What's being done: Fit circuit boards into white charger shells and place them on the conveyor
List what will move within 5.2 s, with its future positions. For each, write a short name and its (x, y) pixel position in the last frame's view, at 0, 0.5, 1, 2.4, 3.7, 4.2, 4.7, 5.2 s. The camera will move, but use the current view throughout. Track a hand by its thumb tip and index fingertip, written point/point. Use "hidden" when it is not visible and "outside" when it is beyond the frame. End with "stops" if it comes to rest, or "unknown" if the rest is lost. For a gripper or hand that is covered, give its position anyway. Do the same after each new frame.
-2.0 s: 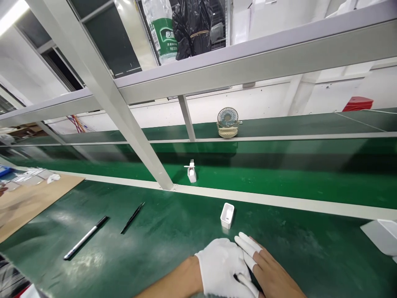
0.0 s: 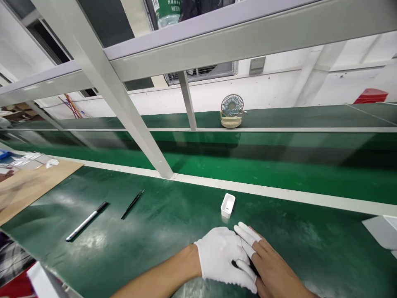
white charger shell: (228, 205) (228, 205) (228, 205) (236, 209) (234, 211) (233, 214) (230, 217) (224, 207)
left hand: (261, 292)/(250, 280) (258, 297)/(241, 275) (257, 277)/(246, 272) (231, 216)/(235, 205) (235, 219)/(238, 200) (239, 229)/(234, 206) (243, 238)/(237, 211) (228, 212)/(226, 194)

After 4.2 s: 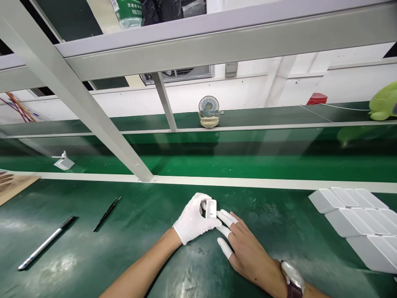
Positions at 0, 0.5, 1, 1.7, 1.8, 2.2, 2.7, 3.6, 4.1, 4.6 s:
white charger shell: (211, 209) (208, 212) (204, 203) stops
left hand: (216, 221)/(212, 201) (220, 229)/(214, 205) (207, 207)/(205, 191) (211, 224)/(212, 224) (220, 239)/(217, 248) (220, 243)/(213, 250) (217, 232)/(219, 224) (227, 247)/(221, 254) (226, 242)/(224, 246) (226, 245)/(211, 254)
right hand: (223, 237)/(220, 237) (223, 239)/(220, 239) (224, 238)/(217, 231) (225, 241)/(223, 245) (227, 244)/(225, 248) (226, 247)/(218, 243) (227, 246)/(226, 251) (223, 246)/(230, 251) (220, 247)/(216, 242) (231, 249)/(217, 238)

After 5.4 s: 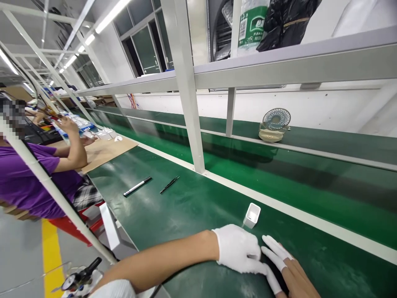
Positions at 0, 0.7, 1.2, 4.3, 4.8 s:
left hand: (264, 272)/(242, 262) (226, 192)/(220, 179) (204, 186)/(197, 175) unknown
right hand: (273, 275)/(263, 247) (267, 273)/(259, 253) (267, 276)/(262, 263) unknown

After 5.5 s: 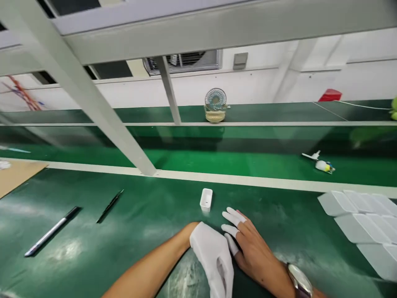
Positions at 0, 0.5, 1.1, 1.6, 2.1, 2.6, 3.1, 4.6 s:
circuit board with white plug cap: (323, 166) (323, 166) (323, 166) (323, 166) (323, 166) (323, 166) (234, 164) (228, 236)
left hand: (237, 294)/(251, 290) (232, 275)/(243, 274) (232, 266)/(243, 267) (237, 272)/(244, 272) (218, 223)/(220, 231) (194, 183)/(196, 181) (202, 199)/(198, 178) (212, 215)/(207, 188)
right hand: (240, 240)/(222, 228) (238, 229)/(227, 223) (243, 241)/(227, 232) (236, 237)/(223, 222) (232, 234)/(220, 222) (235, 216)/(227, 206) (232, 163)/(235, 155) (245, 235)/(232, 214)

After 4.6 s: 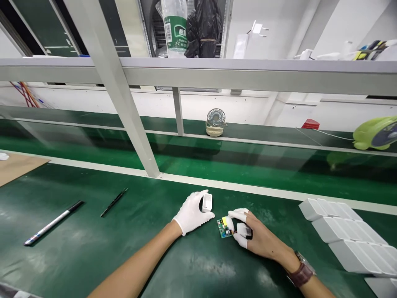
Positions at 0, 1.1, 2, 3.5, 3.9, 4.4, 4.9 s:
white charger shell: (207, 203) (217, 219) (218, 219) (228, 231) (218, 225) (222, 223) (212, 221)
circuit board with white plug cap: (227, 226) (220, 215) (219, 214) (221, 217) (217, 210) (219, 217) (204, 215)
left hand: (211, 215)/(208, 190) (214, 222)/(223, 203) (215, 221)/(224, 205) (222, 235)/(228, 215) (220, 222)/(222, 219) (223, 232)/(223, 214) (204, 207)/(214, 195)
right hand: (240, 233)/(229, 212) (239, 232)/(234, 218) (238, 233)/(233, 217) (235, 237)/(234, 216) (233, 234)/(225, 222) (230, 235)/(221, 225) (225, 229)/(215, 219)

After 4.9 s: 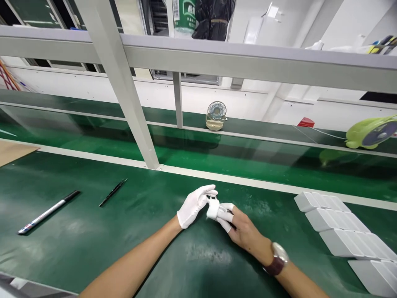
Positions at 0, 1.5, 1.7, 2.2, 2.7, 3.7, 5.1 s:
white charger shell: (213, 210) (246, 201) (245, 201) (239, 203) (235, 202) (198, 152) (196, 143)
circuit board with white plug cap: (213, 202) hidden hidden (241, 187) (237, 197) (196, 149) (191, 139)
left hand: (207, 196)/(215, 186) (226, 212)/(229, 194) (227, 213)/(229, 195) (223, 221)/(228, 194) (215, 211)/(222, 197) (192, 159)/(187, 155) (311, 198)/(309, 184)
right hand: (226, 217)/(218, 208) (236, 199)/(227, 208) (235, 199)/(227, 208) (229, 207)/(225, 206) (226, 212)/(226, 197) (230, 208)/(223, 203) (228, 204)/(226, 203)

